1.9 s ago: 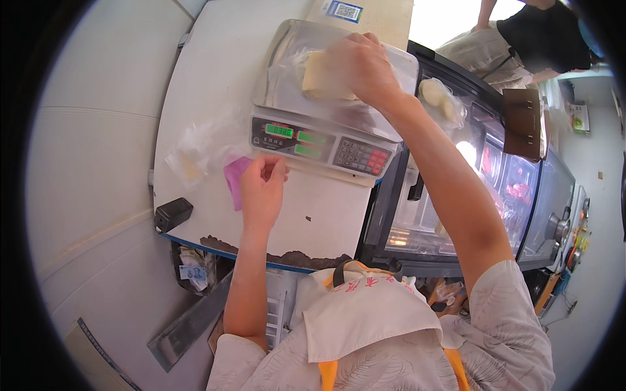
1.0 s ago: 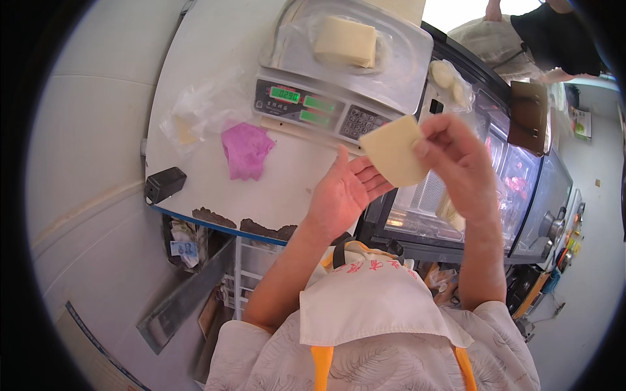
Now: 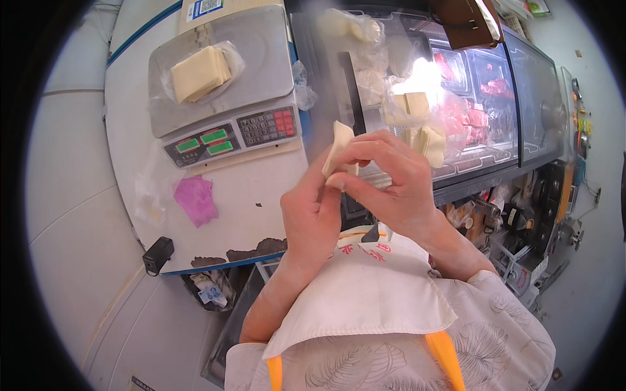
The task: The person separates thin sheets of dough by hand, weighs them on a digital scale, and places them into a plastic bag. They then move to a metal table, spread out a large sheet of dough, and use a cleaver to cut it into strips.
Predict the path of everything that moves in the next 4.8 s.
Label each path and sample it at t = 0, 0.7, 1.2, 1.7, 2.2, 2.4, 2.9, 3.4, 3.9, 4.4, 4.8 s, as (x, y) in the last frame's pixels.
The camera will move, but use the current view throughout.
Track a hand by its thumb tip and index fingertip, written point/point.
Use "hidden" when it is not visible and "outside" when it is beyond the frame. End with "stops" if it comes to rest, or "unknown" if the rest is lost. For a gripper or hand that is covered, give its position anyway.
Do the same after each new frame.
few square dough wrappers: (339, 152) (331, 180) (324, 209) (309, 208) (271, 182) (263, 184) (268, 179) (203, 68) (372, 137) (413, 94) hidden
thin square dough wrapper: hidden hidden hidden hidden (270, 144) (199, 76) (187, 79) hidden hidden hidden hidden
left hand: (337, 176)/(336, 145) (325, 200)/(326, 171) (312, 201)/(323, 186) (275, 196)/(306, 185) (242, 183)/(260, 170) (237, 184)/(251, 171) (255, 172)/(257, 158) (181, 109)/(175, 103) (184, 102)/(183, 93) (190, 137)/(191, 132) (156, 127)/(152, 129)
right hand: (340, 176)/(344, 158) (339, 188)/(324, 177) (330, 191)/(313, 180) (316, 190)/(287, 178) (282, 128)/(264, 127) (184, 67)/(194, 60) (243, 148)/(243, 142) (196, 50)/(203, 48) (383, 123)/(380, 120) (421, 88)/(415, 88) (401, 96)/(400, 96)

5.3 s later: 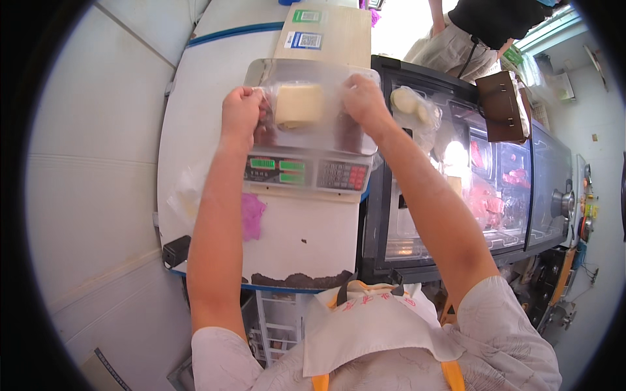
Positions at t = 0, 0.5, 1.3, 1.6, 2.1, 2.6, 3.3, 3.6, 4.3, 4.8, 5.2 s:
clear bag with a thick stack of dough wrappers: (299, 106) (299, 105) (298, 106) (305, 106) (317, 107) (429, 122) (464, 134) (463, 134) (451, 134) stops
left hand: (263, 93)/(263, 95) (255, 92)/(261, 98) (264, 84)/(256, 88) (252, 72)/(249, 78) (255, 60)/(255, 56) (420, 70)/(413, 73) (469, 115)/(471, 116) (468, 120)/(467, 112) (461, 118)/(462, 117) (461, 117)/(460, 114) (453, 106)/(452, 106)
right hand: (335, 94)/(343, 96) (347, 79)/(346, 80) (354, 66)/(355, 55) (331, 50)/(331, 56) (350, 43)/(360, 54) (467, 94)/(469, 99) (485, 122)/(478, 117) (475, 120)/(470, 118) (460, 115)/(459, 119) (464, 124)/(462, 122) (467, 127)/(465, 125)

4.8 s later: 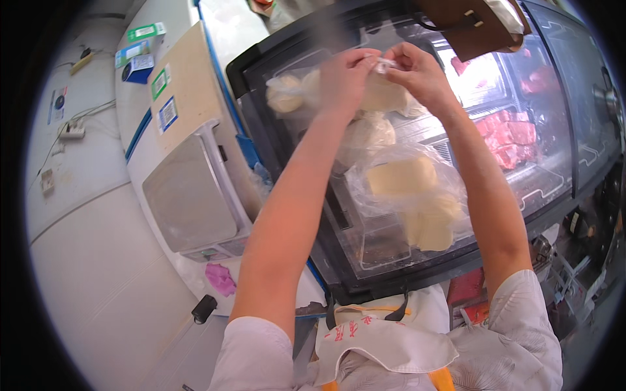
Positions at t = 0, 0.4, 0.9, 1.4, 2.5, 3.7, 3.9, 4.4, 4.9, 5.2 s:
left hand: (376, 59)/(376, 54) (356, 50)/(358, 48) (354, 167)/(340, 163) (362, 188)/(358, 188) (371, 193)/(361, 190) (378, 238)/(370, 229) (386, 243)/(380, 235) (361, 194)/(349, 190) (360, 199)/(348, 195) (359, 199)/(349, 195)
right hand: (385, 70)/(384, 65) (393, 72)/(392, 66) (460, 224)/(447, 220) (405, 174)/(400, 164) (430, 231)/(435, 201) (443, 225)/(443, 212) (443, 233)/(441, 223) (387, 172)/(378, 165) (392, 179)/(386, 173) (390, 181)/(389, 177)

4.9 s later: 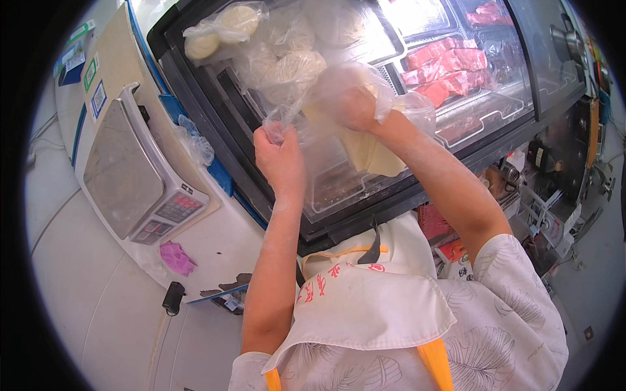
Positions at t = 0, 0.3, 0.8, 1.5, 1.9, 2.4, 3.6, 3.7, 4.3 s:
few square dough wrappers: hidden hidden hidden outside hidden outside (333, 26) (335, 19) outside
left hand: (291, 128)/(279, 128) (289, 127)/(280, 126) (292, 124)/(281, 120) (272, 164)/(269, 157) (279, 118)/(278, 110) outside (305, 46)/(309, 41) (302, 47)/(305, 43) (300, 8)/(288, 0)
right hand: (325, 103)/(318, 97) (325, 107)/(323, 104) (339, 130)/(335, 124) unknown

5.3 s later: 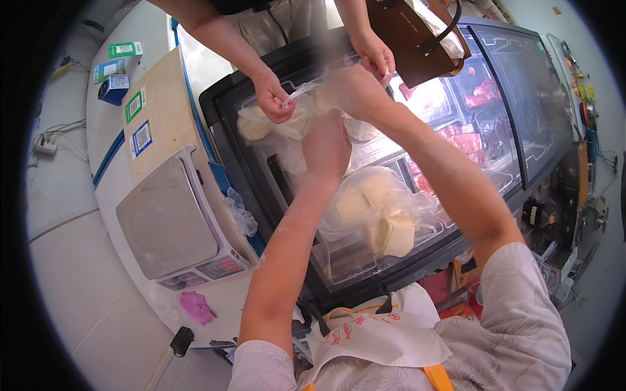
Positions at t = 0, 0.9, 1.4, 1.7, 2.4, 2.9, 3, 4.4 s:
stack of square dough wrappers: (397, 237) (397, 237) (397, 237) (393, 229) (396, 235) (402, 251) (407, 268) (397, 273)
loose clear plastic bag with small wrapper stacks: (362, 199) (362, 199) (362, 199) (362, 199) (362, 199) (362, 199) (361, 199) (373, 215)
left hand: (340, 122)/(338, 118) (332, 220)/(312, 215) (364, 259)/(356, 255) (383, 259)/(374, 255) (379, 252)/(371, 247) (341, 237)/(322, 234) (331, 221)/(314, 220) (389, 283)/(381, 259)
right hand: (336, 93)/(331, 89) (397, 177)/(409, 166) (398, 242)/(400, 213) (394, 241)/(394, 207) (396, 238)/(402, 218) (404, 265)/(409, 244) (408, 280)/(416, 254) (400, 280)/(397, 249)

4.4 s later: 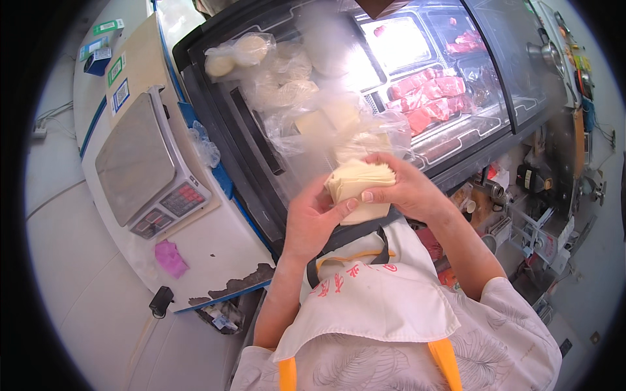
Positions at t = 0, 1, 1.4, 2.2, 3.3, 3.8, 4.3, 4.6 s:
stack of square dough wrappers: (361, 190) (331, 124) hidden hidden hidden hidden hidden hidden
loose clear plastic bag with small wrapper stacks: (326, 119) (310, 131) (328, 126) (457, 306) (432, 382) (465, 374) (491, 358) (521, 335)
left hand: (351, 200)/(341, 174) (268, 138)/(270, 138) (276, 117)/(280, 113) (445, 287)/(447, 285) (436, 388)/(436, 385) (469, 378)/(468, 377) (496, 360)/(496, 358) (526, 337)/(527, 336)
right hand: (362, 193)/(359, 162) (333, 128)/(353, 102) (382, 85)/(382, 81) (433, 312)/(438, 304) (421, 370)/(429, 366) (458, 366)/(462, 362) (484, 354)/(488, 350) (519, 329)/(520, 325)

